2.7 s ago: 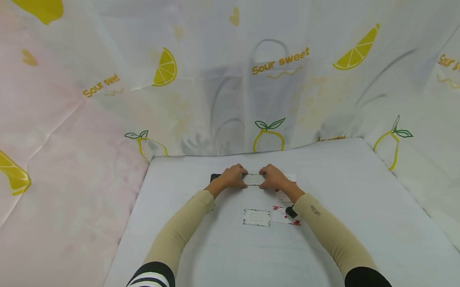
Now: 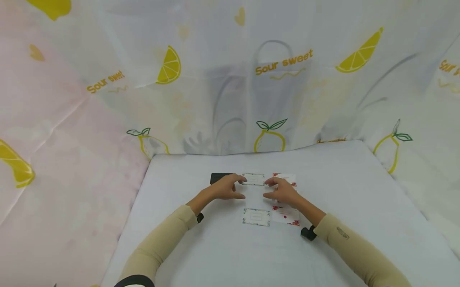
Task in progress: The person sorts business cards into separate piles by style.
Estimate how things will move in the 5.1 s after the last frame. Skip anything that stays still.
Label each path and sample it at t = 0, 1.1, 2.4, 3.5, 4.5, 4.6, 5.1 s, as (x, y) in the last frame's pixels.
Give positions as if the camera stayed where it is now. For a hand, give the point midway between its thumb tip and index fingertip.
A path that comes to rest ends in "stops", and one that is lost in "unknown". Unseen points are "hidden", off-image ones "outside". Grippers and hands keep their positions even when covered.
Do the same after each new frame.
white card with green floral border: (256, 217) (256, 217) (257, 217) (256, 209) (254, 195) (254, 194) (255, 187)
left hand: (242, 190) (248, 212) (248, 217) (244, 209) (243, 196) (244, 195) (244, 188)
right hand: (261, 190) (258, 211) (261, 215) (259, 206) (255, 198) (255, 196) (255, 189)

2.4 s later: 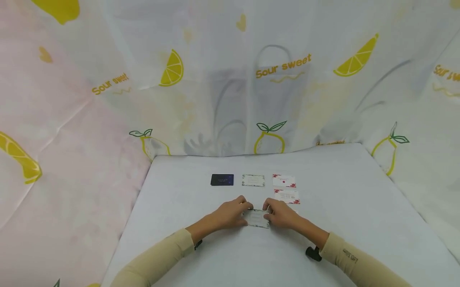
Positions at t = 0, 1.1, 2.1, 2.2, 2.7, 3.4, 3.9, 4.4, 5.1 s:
white card with green floral border: (257, 218) (256, 209) (254, 195) (254, 194) (255, 187) (254, 180) stops
left hand: (248, 217) (244, 209) (243, 196) (244, 195) (244, 188) (244, 181) stops
right hand: (261, 215) (259, 206) (255, 198) (255, 197) (255, 189) (254, 181) stops

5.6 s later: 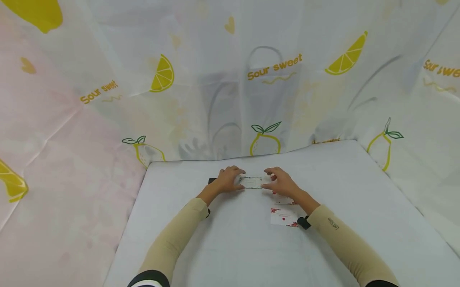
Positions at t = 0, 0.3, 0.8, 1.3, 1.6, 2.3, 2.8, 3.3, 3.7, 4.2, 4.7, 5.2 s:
left hand: (241, 181) (245, 183) (250, 194) (259, 186) (266, 179) (270, 183) (270, 184) (271, 183) (270, 184) (270, 183) (271, 183) (274, 178)
right hand: (260, 179) (273, 181) (286, 185) (292, 183) (289, 181) (285, 181) (284, 182) (285, 182) (285, 182) (285, 183) (285, 183) (288, 179)

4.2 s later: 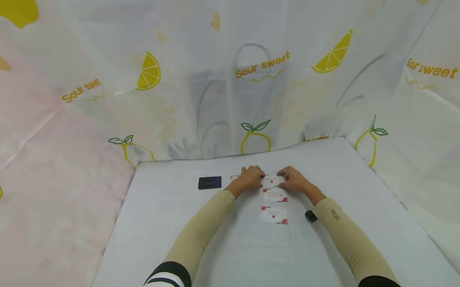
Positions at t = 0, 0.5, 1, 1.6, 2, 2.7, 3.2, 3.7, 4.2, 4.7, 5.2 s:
left hand: (260, 182) (261, 182) (264, 176) (265, 185) (265, 193) (265, 197) (265, 198) (265, 197) stops
right hand: (275, 181) (274, 181) (278, 177) (281, 186) (279, 193) (277, 194) (277, 196) (277, 192) (278, 192) (275, 194) (275, 196)

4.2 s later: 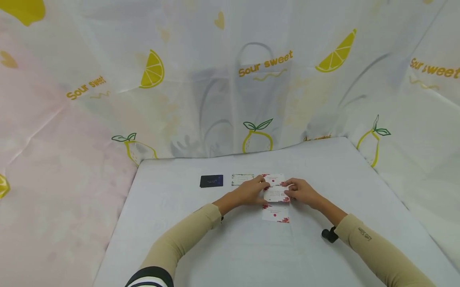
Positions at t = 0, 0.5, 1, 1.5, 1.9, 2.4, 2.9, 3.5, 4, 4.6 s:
white card with red flowers: (276, 195) (274, 192) (275, 192) (275, 189) (274, 182) stops
left hand: (266, 195) (263, 195) (265, 194) (265, 190) (264, 182) stops
right hand: (280, 190) (277, 193) (277, 195) (278, 191) (276, 183) stops

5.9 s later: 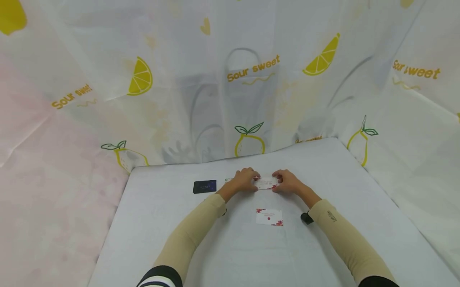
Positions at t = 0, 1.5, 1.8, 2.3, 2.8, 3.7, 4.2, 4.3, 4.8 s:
white card with red flowers and red dot: (270, 217) (270, 217) (269, 217) (269, 219) (269, 216) (265, 202) (266, 196) (265, 194) (266, 183)
left hand: (256, 184) (257, 217) (258, 218) (256, 219) (258, 218) (255, 203) (255, 198) (255, 196) (255, 184)
right hand: (269, 183) (269, 211) (270, 216) (271, 219) (271, 211) (268, 205) (267, 199) (267, 197) (267, 184)

